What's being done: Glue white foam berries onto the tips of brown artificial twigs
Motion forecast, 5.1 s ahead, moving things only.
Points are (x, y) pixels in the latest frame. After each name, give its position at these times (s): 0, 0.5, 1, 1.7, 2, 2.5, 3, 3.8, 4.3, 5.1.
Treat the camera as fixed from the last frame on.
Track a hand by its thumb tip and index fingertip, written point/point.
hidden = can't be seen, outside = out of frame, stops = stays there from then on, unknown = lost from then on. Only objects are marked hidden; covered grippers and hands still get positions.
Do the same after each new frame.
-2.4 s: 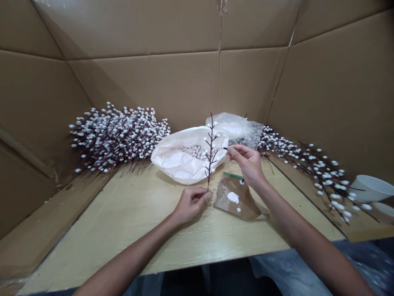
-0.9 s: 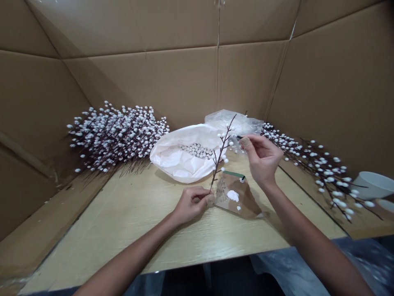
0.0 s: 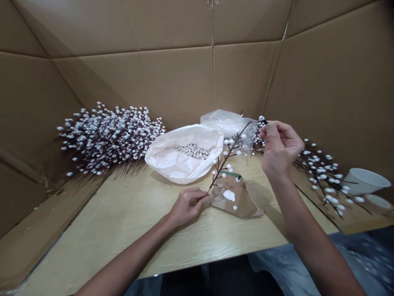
brown twig with white berries: (228, 155) (223, 151) (223, 151) (223, 151) (225, 154) (231, 155) (231, 155) (229, 156) (215, 151) (214, 147)
small dark glue applicator stick: (263, 122) (245, 137) (245, 138) (247, 137) (270, 122) (264, 123) (265, 123) (268, 122) (262, 128) (243, 202)
left hand: (206, 198)/(212, 201) (206, 197)/(210, 198) (206, 197)/(210, 197) (206, 197)/(210, 197) (204, 197)/(210, 197) (203, 197)/(210, 197) (204, 197)/(210, 198) (204, 197)/(210, 199) (202, 193)/(207, 196) (201, 190)/(205, 194)
right hand: (269, 124)/(267, 125) (246, 140)/(246, 142) (247, 139)/(247, 141) (252, 137)/(251, 137) (274, 125)/(273, 124) (270, 125)/(269, 125) (271, 125)/(271, 125) (274, 124)/(273, 124) (264, 133)/(263, 133) (250, 203)/(246, 205)

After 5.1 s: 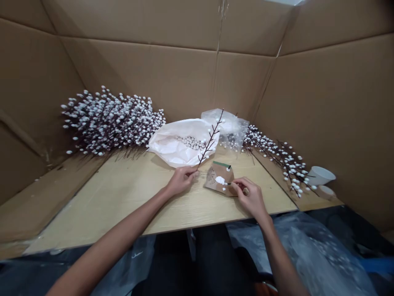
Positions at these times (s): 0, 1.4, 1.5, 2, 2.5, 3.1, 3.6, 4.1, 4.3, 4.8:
brown twig with white berries: (211, 139) (212, 140) (212, 140) (212, 139) (209, 137) (197, 130) (206, 111) (211, 47) (215, 49) (233, 38)
left hand: (196, 173)/(199, 177) (197, 174)/(198, 180) (197, 174)/(198, 180) (197, 174)/(198, 180) (197, 173)/(196, 181) (197, 171)/(199, 176) (195, 168)/(192, 164) (191, 166)/(188, 167) (189, 164)/(187, 166) (192, 146)/(192, 145)
right hand: (235, 184)/(232, 186) (230, 187)/(224, 191) (229, 187)/(223, 192) (227, 187)/(223, 193) (228, 179)/(224, 179) (196, 160)/(197, 158) (196, 140)/(199, 144) (205, 93)/(207, 96) (209, 93)/(209, 96) (222, 88)/(223, 91)

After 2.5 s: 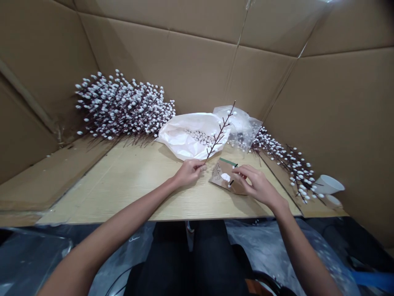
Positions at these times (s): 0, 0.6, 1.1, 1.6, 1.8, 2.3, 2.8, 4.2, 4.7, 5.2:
brown twig with white berries: (220, 132) (211, 124) (225, 105) (243, 36) (247, 39) (268, 29) (269, 23) (256, 8) (247, 20) (233, 16)
left hand: (205, 167)/(203, 174) (206, 164)/(206, 170) (204, 161)/(201, 158) (199, 159)/(196, 160) (198, 157)/(195, 159) (202, 140)/(202, 139) unknown
right hand: (237, 176)/(232, 176) (207, 153)/(207, 152) (211, 133)/(213, 137) (229, 85)/(229, 89) (232, 86)/(231, 89) (246, 81)/(246, 85) (248, 78)/(249, 83) (240, 82)/(238, 89) (234, 84)/(232, 90) (232, 86)/(233, 95)

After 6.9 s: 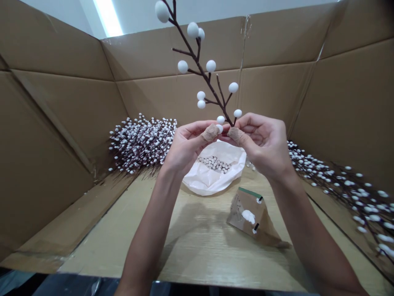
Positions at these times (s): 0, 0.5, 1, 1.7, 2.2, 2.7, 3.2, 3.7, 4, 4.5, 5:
brown twig with white berries: (203, 74) (204, 71) (206, 70) (204, 62) (186, 91) (170, 109) (166, 107) (168, 103) (162, 98) (182, 112) (204, 121)
white foam berry: (220, 128) (221, 127) (223, 127) (224, 128) (203, 135) (190, 143) (176, 146) (172, 150) (168, 152) (177, 156) (193, 164)
white foam berry: hidden hidden hidden hidden hidden hidden hidden hidden hidden (219, 133) (237, 120)
left hand: (221, 128)/(220, 126) (224, 129)/(222, 126) (226, 130)/(222, 124) (227, 130)/(225, 124) (193, 126)/(194, 109) (189, 116)/(189, 120) (182, 116)/(185, 119) (184, 122)/(188, 125) (181, 121)/(187, 126) (195, 132)/(197, 136) (218, 142)/(218, 148)
right hand: (224, 129)/(234, 137) (225, 129)/(232, 135) (225, 127)/(233, 133) (225, 128)/(234, 132) (207, 138)/(212, 142) (197, 149)/(199, 150) (203, 159)/(201, 154) (205, 168)/(208, 167) (205, 166)/(209, 168) (217, 140)/(218, 133) (239, 125)/(234, 116)

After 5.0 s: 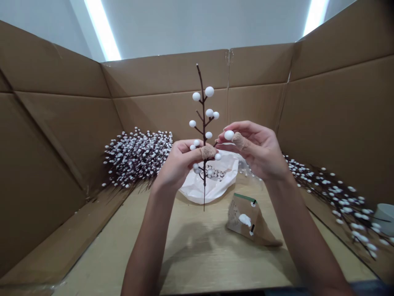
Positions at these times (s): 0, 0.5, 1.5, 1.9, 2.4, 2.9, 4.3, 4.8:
brown twig with white berries: (204, 136) (208, 138) (206, 143) (205, 143) (204, 143) (209, 142) (238, 135) (237, 132)
white foam berry: (229, 135) (226, 140) (218, 146) (216, 148) (214, 149) (219, 147) hidden hidden
left hand: (216, 151)/(216, 156) (221, 155)/(219, 157) (220, 159)/(214, 159) (216, 159)/(213, 159) (216, 159)/(212, 160) (219, 159)/(215, 160) (219, 175)/(220, 177) (220, 179)/(221, 177)
right hand: (231, 138)/(227, 132) (230, 144)/(223, 136) (220, 148)/(216, 144) (217, 149)/(213, 145) (214, 152)/(211, 146) (225, 143)/(216, 142) (237, 122)/(231, 123) (236, 124)/(229, 124)

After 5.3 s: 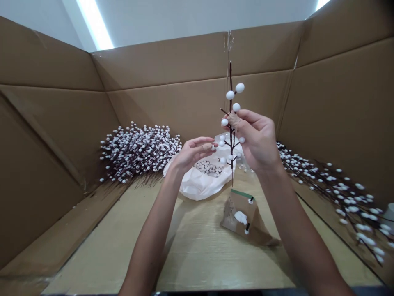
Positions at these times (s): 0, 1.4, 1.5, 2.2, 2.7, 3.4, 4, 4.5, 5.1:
brown twig with white berries: (231, 127) (215, 142) (217, 141) (218, 140) (215, 140) (215, 141) (216, 142) (214, 140) (220, 139)
white foam berry: (213, 147) (198, 128) (199, 128) (199, 128) (200, 128) (201, 129) (203, 129) (199, 127) (204, 129)
left hand: (213, 148)/(215, 143) (194, 129)/(196, 123) (194, 129)/(197, 123) (195, 129)/(197, 122) (197, 128)/(197, 124) (197, 127)/(198, 126) (199, 129)/(199, 126) (196, 127)/(197, 125) (202, 129)/(202, 126)
right hand: (227, 116)/(223, 118) (208, 136)/(205, 133) (209, 135)/(207, 133) (210, 135)/(210, 135) (209, 134)/(207, 134) (209, 135)/(207, 134) (210, 134)/(207, 135) (207, 136)/(203, 131) (211, 134)/(208, 134)

